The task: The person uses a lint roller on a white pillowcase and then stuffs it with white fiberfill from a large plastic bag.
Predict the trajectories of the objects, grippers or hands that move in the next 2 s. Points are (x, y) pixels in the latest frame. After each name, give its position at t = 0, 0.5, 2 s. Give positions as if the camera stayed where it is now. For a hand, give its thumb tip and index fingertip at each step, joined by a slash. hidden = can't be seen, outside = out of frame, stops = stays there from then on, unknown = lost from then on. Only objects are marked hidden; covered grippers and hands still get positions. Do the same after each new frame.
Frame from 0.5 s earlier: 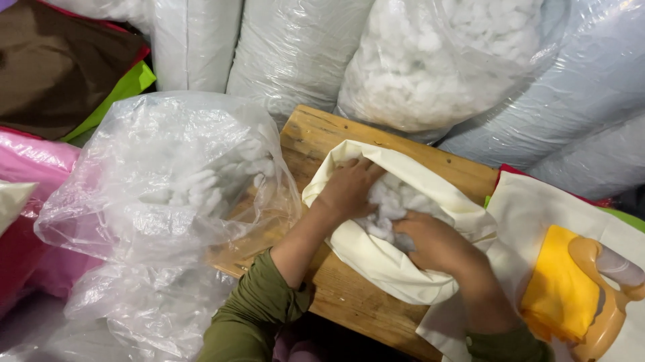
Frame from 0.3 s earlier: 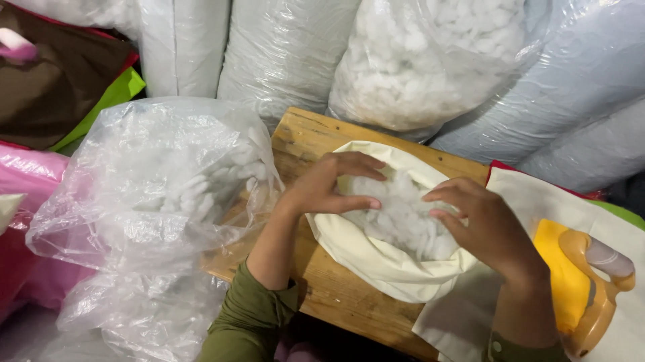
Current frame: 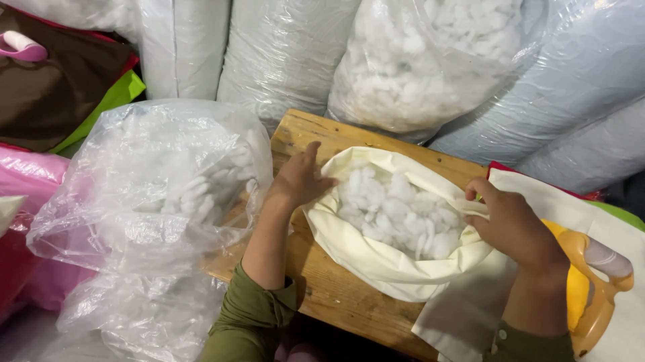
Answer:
cream-white pillowcase: (397, 225) (400, 222) (355, 232)
left hand: (336, 174)/(326, 140) (352, 161)/(343, 135) (140, 165)/(150, 148)
right hand: (470, 219)/(473, 201) (490, 195)/(486, 188) (192, 207)/(174, 172)

